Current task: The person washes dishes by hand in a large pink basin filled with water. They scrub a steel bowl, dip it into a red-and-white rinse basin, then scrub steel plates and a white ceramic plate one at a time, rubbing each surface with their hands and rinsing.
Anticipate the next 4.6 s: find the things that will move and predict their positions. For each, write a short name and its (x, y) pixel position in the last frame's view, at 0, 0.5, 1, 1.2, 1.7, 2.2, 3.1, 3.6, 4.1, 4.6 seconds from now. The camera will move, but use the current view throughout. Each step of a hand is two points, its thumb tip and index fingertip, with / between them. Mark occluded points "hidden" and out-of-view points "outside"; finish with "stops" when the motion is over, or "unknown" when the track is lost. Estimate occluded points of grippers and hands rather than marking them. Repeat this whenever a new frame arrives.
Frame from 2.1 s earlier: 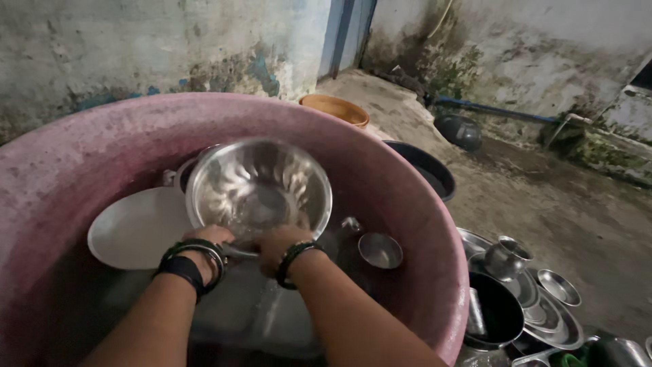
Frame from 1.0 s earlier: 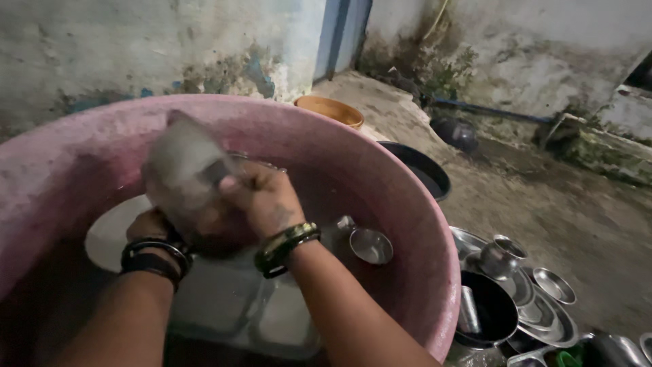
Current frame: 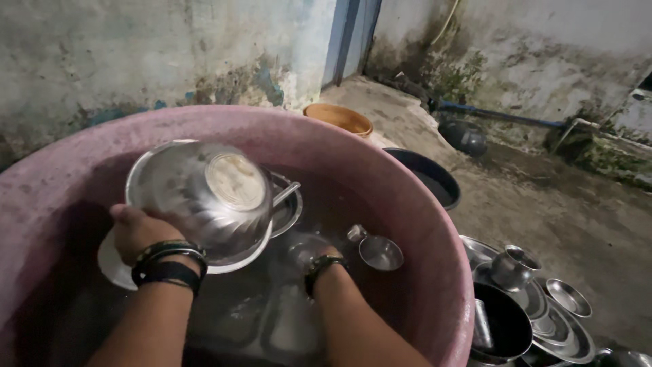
fluted steel bowl: (202, 204) (223, 220) (256, 210) (241, 212) (222, 209) (253, 226) (269, 187) (234, 182) (278, 190) (246, 165)
left hand: (114, 208)/(147, 213) (163, 206)/(184, 217) (188, 165)/(198, 194) (168, 168)/(193, 193) (141, 192)/(188, 200) (212, 180)/(219, 194) (204, 187)/(227, 187) (190, 169)/(174, 162) (239, 184)/(217, 170) (203, 163)/(189, 157)
right hand: (316, 245)/(306, 248) (226, 178)/(219, 172) (317, 166)/(317, 179) (311, 200)/(302, 217) (306, 179)/(291, 173) (259, 170)/(271, 159) (359, 161)/(339, 156) (310, 226)/(300, 228) (266, 159)/(245, 167) (261, 238)/(245, 214)

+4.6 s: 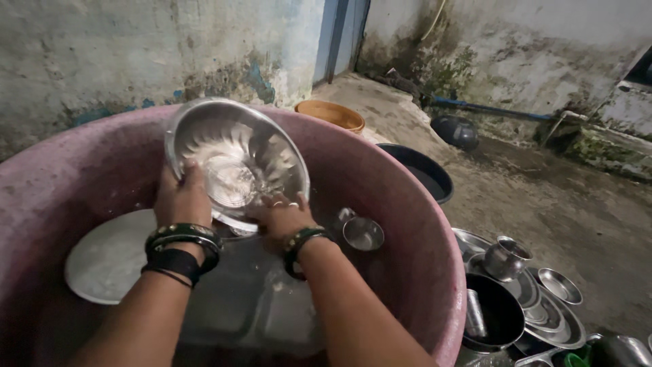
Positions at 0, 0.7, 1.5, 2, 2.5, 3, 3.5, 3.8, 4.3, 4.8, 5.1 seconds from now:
fluted steel bowl: (237, 163) (244, 149) (244, 142) (224, 109) (245, 146) (238, 120) (226, 126) (224, 134) (197, 153) (224, 171) (241, 170)
left hand: (194, 161)/(180, 155) (214, 166)/(200, 167) (203, 179)/(194, 174) (222, 169)/(224, 170) (211, 169)/(192, 163) (223, 174)/(201, 159) (217, 167)/(199, 160) (210, 176)/(177, 156) (180, 194)/(135, 179) (199, 190)/(192, 194) (208, 165)/(211, 172)
right hand: (255, 235)/(238, 212) (268, 224)/(239, 197) (271, 213)/(248, 187) (223, 199)/(219, 175) (279, 225)/(257, 193) (229, 209)/(221, 183) (255, 210)/(243, 191) (234, 219)/(221, 201) (295, 235)/(297, 229) (226, 213)/(202, 185) (257, 228)/(242, 217)

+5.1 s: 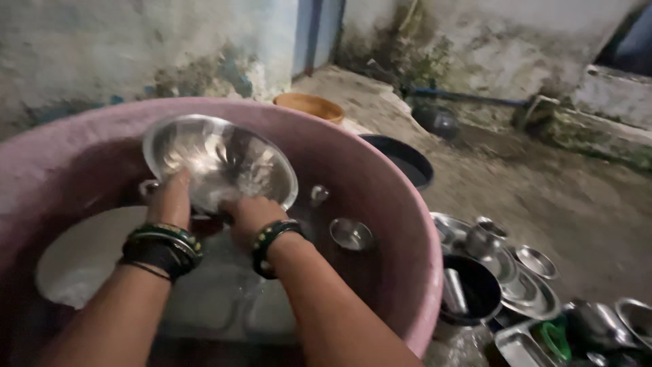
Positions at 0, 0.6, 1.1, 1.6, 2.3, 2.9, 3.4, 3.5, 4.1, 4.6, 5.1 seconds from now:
fluted steel bowl: (220, 165) (246, 203) (259, 211) (244, 186) (234, 184) (237, 162) (222, 165) (215, 160) (197, 188) (199, 190) (195, 176)
left hand: (185, 162)/(189, 169) (138, 201)/(164, 204) (129, 280)/(140, 274) (292, 188)/(296, 178) (226, 153)/(205, 138) (273, 174)/(276, 149) (178, 152)/(182, 153) (164, 162)/(183, 154) (166, 205)/(176, 209) (101, 224)/(150, 210) (169, 219)/(170, 222)
right hand: (239, 223)/(224, 212) (290, 200)/(274, 203) (322, 196)/(294, 186) (316, 184)/(278, 180) (272, 174)/(267, 198) (299, 168)/(271, 185) (272, 169)/(263, 202) (269, 164)/(256, 189) (216, 211)/(222, 200) (194, 254)/(195, 237) (232, 246)/(212, 234)

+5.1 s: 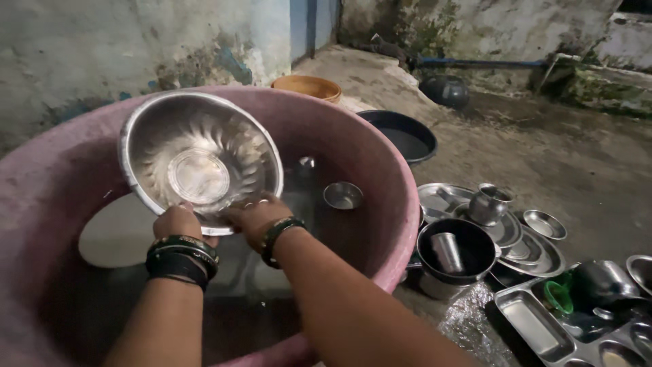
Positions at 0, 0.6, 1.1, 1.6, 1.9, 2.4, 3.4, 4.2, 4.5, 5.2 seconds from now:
fluted steel bowl: (201, 161) (220, 142) (207, 160) (206, 141) (213, 161) (198, 144) (219, 131) (230, 130) (212, 143) (274, 158)
left hand: (182, 201)/(184, 205) (200, 184)/(187, 172) (186, 184)/(183, 188) (195, 180)/(180, 173) (199, 185)/(199, 182) (199, 179)/(173, 177) (205, 172)/(173, 164) (221, 176)/(174, 165) (202, 178)/(173, 162) (282, 178)/(254, 132)
right hand: (239, 222)/(222, 212) (219, 216)/(206, 200) (266, 211)/(257, 205) (228, 220)/(211, 204) (263, 212)/(258, 200) (222, 216)/(209, 193) (222, 213)/(215, 197) (225, 206)/(218, 189) (238, 218)/(231, 195) (281, 183)/(280, 179)

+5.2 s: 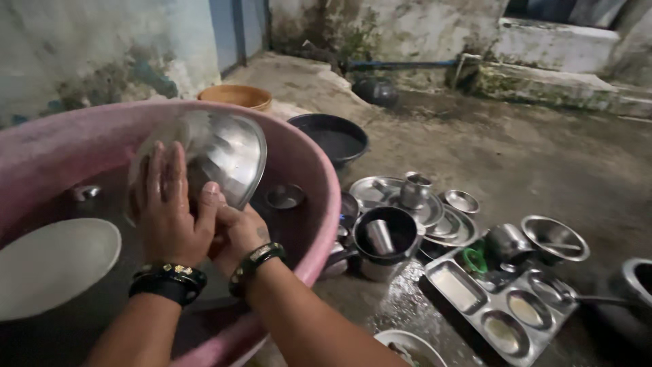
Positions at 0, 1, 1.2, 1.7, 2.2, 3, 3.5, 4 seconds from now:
fluted steel bowl: (202, 168) outside outside outside outside outside outside outside
left hand: (211, 187)/(176, 145) outside outside outside outside outside outside outside
right hand: (212, 192)/(211, 188) outside outside outside outside outside outside outside

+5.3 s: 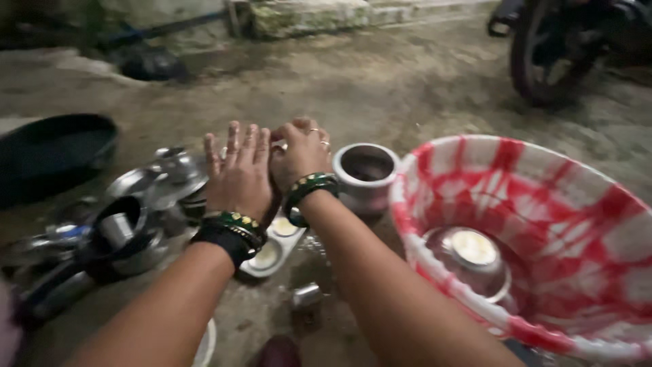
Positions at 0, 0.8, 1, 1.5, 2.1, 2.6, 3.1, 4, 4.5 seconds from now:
left hand: (266, 167)/(262, 129) outside outside outside outside outside outside outside outside
right hand: (273, 146)/(275, 138) outside outside outside outside outside outside outside outside

